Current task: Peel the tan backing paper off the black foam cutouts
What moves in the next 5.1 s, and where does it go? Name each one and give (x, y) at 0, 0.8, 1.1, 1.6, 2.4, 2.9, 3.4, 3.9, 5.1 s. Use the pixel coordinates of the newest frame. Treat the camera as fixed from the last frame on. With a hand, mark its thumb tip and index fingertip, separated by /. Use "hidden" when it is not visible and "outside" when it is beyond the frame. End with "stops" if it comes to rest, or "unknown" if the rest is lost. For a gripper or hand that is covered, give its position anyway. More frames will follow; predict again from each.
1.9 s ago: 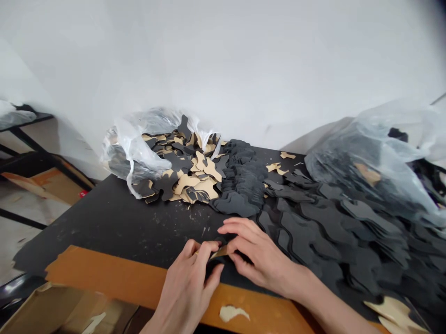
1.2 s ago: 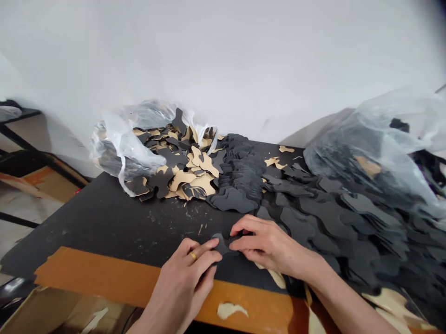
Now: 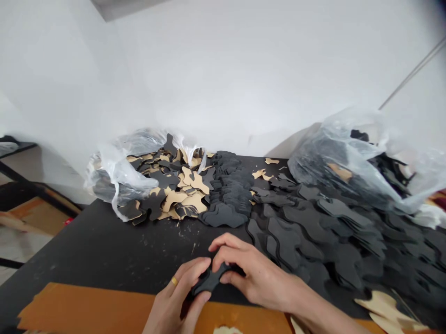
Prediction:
black foam cutout: (210, 277) (223, 220) (222, 215) (222, 215) hidden hidden hidden hidden hidden
large black foam cutout: hidden hidden (222, 233) (211, 264) (213, 265) stops
small adhesive black foam cutout: hidden hidden hidden (156, 201) (225, 238) (224, 242) (221, 248) (216, 248) (217, 252)
tan backing paper: hidden hidden hidden hidden hidden hidden hidden (218, 240) (222, 266)
left hand: (201, 289)/(208, 265) (210, 226)/(218, 216) (215, 240)/(219, 232) (156, 207)/(156, 199) (215, 237)/(216, 240) (215, 239)/(216, 245) (214, 246)/(211, 250) (215, 243)/(213, 249) (207, 273)/(214, 265)
right hand: (230, 275)/(215, 275) (239, 228)/(230, 218) (238, 234)/(230, 228) (225, 257)/(221, 254) (228, 234)/(232, 230) (227, 238)/(231, 234) (226, 244)/(229, 240) (236, 248)/(218, 248) (223, 256)/(226, 243)

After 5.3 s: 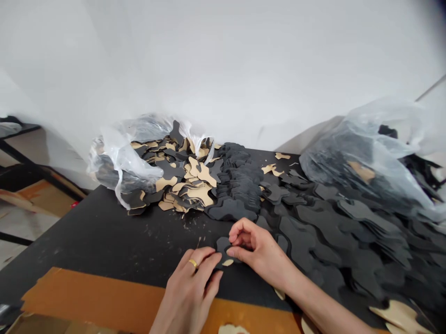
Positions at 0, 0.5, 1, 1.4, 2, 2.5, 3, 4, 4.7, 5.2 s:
tan backing paper: (228, 263) (225, 262) (225, 262) (225, 261) (225, 261) (226, 261) (226, 261) (225, 262) (220, 255) (259, 274)
left hand: (213, 265)/(221, 256) (212, 266)/(222, 256) (212, 266)/(221, 256) (212, 265)/(221, 255) (210, 267)/(221, 254) (210, 268)/(218, 258) (211, 270)/(221, 264) (212, 267)/(223, 262) (212, 252)/(220, 253) (212, 265)/(223, 255)
right hand: (228, 252)/(232, 241) (237, 262)/(226, 252) (243, 258)/(227, 255) (244, 257)/(226, 255) (244, 257)/(226, 255) (245, 257)/(228, 257) (245, 258)/(227, 257) (244, 258)/(224, 254) (236, 253)/(228, 256) (257, 306)/(276, 299)

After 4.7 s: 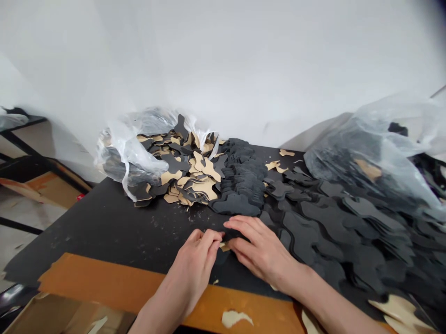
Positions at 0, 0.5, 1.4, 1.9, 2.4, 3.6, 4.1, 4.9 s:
large black foam cutout: (222, 255) (227, 249) (227, 247) (227, 246) (225, 247) (235, 203) (235, 203) hidden
small adhesive black foam cutout: (227, 237) (229, 241) (227, 242) (227, 243) (225, 244) (235, 200) (235, 200) hidden
large black foam cutout: hidden hidden hidden hidden hidden (234, 207) (223, 237) (219, 252)
small adhesive black foam cutout: hidden hidden hidden hidden hidden (183, 193) (197, 196) (233, 231)
tan backing paper: (224, 246) (264, 263) (270, 283) stops
left hand: (217, 244)/(224, 244) (217, 255)/(227, 246) (212, 257)/(224, 257) (209, 259)/(216, 249) (205, 251)/(206, 231) (184, 196)/(188, 194) (196, 195)/(197, 198) (224, 228)/(224, 232)
right hand: (240, 245)/(233, 248) (262, 293)/(280, 288) (243, 250)/(243, 254) (246, 250)/(238, 229) (240, 245)/(239, 225) (245, 216)/(245, 209) (240, 234)/(237, 229) (237, 227)/(246, 223)

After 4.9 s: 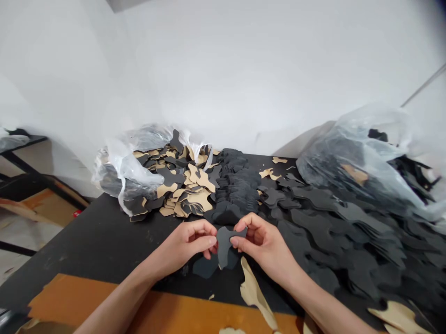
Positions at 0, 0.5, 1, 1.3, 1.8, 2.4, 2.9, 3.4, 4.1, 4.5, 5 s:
small adhesive black foam cutout: (226, 242) (223, 250) (225, 243) (225, 244) (220, 252) (222, 250) (221, 244) (225, 238) (215, 253) stops
tan backing paper: hidden hidden hidden hidden (217, 239) (220, 247) (221, 239) (226, 250) (220, 268) (216, 269) (216, 266)
left hand: (217, 240)/(217, 244) (218, 241)/(217, 247) (217, 240)/(216, 248) (216, 242)/(214, 249) (213, 247)/(215, 251) (214, 247)/(212, 251) (217, 235)/(218, 238) (216, 243)/(218, 229) (204, 273)/(215, 263) (202, 273)/(215, 254) (201, 270)/(215, 252)
right hand: (230, 238)/(239, 234) (227, 245)/(234, 238) (228, 240)/(233, 234) (227, 242)/(232, 235) (230, 246)/(229, 241) (240, 257)/(228, 268) (233, 245)/(229, 248) (231, 244)/(233, 218) (221, 258)/(223, 252) (225, 264)/(214, 256) (229, 261)/(215, 253)

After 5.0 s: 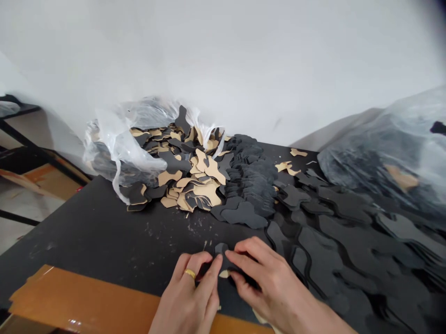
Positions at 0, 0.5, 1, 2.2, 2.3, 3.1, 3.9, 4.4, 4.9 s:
large black foam cutout: (224, 267) (224, 266) (224, 268) (226, 268) (227, 267) (227, 268) (227, 271) (225, 271) (215, 277)
tan backing paper: (224, 274) (225, 273) (226, 272) (226, 273) (227, 273) (226, 273) (226, 273) (225, 272) (220, 262)
left hand: (207, 277)/(223, 257) (207, 278)/(222, 258) (211, 278)/(223, 256) (209, 280)/(221, 263) (209, 280)/(221, 263) (209, 278)/(222, 263) (205, 280)/(226, 269) (207, 267)/(220, 271) (206, 257)/(219, 260)
right hand: (240, 269)/(223, 259) (240, 267)/(224, 259) (242, 267)/(228, 270) (246, 263)/(233, 266) (246, 262)/(235, 268) (247, 262)/(238, 273) (246, 261)/(236, 273) (240, 271)/(228, 262) (237, 273)/(224, 268)

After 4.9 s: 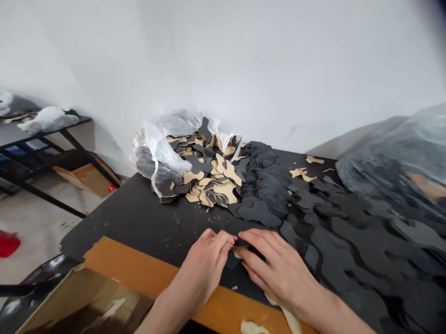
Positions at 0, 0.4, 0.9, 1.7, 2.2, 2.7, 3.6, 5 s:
large black foam cutout: (233, 258) (232, 258) (233, 260) (239, 255) (245, 256) (244, 254) (240, 251) (242, 256)
small adhesive black foam cutout: (238, 242) (239, 242) (241, 242) (240, 247) (245, 250) (243, 249) (240, 248) (242, 253)
tan backing paper: (237, 250) (235, 250) (238, 249) (233, 257) (271, 304) stops
left hand: (226, 242)/(236, 247) (226, 242)/(235, 247) (226, 241)/(235, 247) (225, 260)/(239, 249) (226, 257)/(236, 253) (223, 258)/(237, 261) (224, 259)/(228, 259) (227, 258)/(227, 255)
right hand: (252, 259)/(240, 253) (247, 255)/(243, 257) (249, 263)/(240, 257) (256, 260)/(253, 270) (266, 252)/(256, 250) (265, 255)/(259, 262) (260, 257)/(257, 253) (255, 254)/(249, 252)

